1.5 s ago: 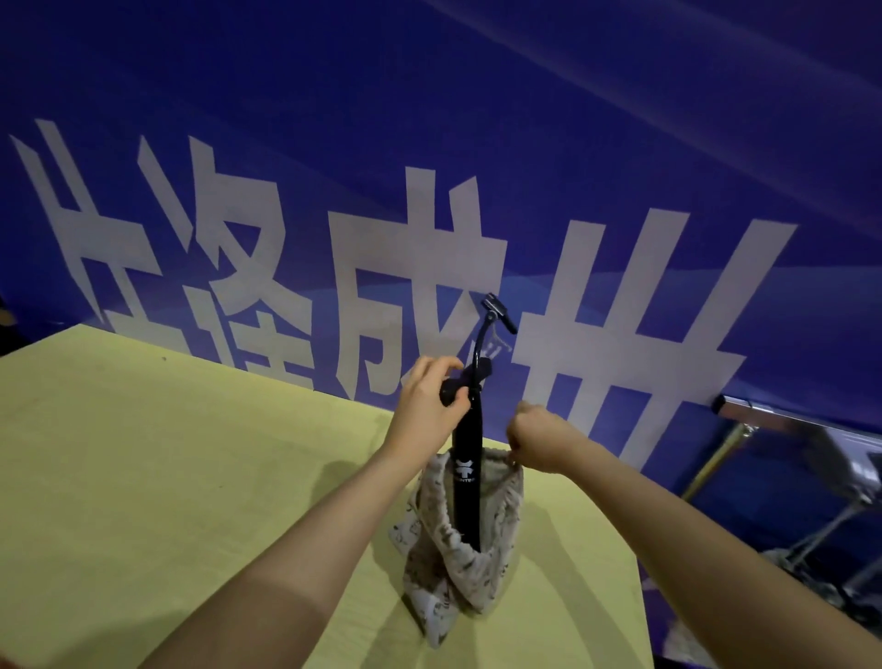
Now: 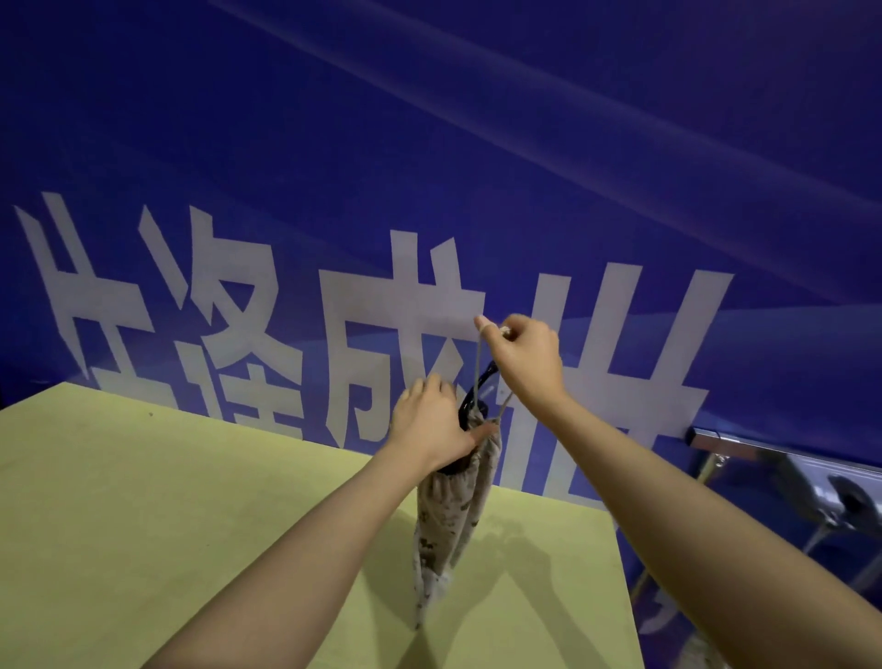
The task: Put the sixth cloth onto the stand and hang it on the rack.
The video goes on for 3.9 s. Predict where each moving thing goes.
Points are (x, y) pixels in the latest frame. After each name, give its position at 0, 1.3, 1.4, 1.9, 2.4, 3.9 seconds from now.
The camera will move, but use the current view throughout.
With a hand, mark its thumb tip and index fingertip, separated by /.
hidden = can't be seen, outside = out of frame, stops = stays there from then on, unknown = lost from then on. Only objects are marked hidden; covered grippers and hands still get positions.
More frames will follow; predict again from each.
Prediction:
cream patterned drawstring cloth bag: (449, 510) outside outside outside outside outside
black pump-like stand with T-handle: (463, 455) (813, 517) (833, 528) outside outside outside
left hand: (496, 416)/(448, 386) (860, 559)/(794, 529) (879, 575)/(809, 542) outside outside outside
right hand: (479, 316)/(496, 348) outside outside outside outside outside

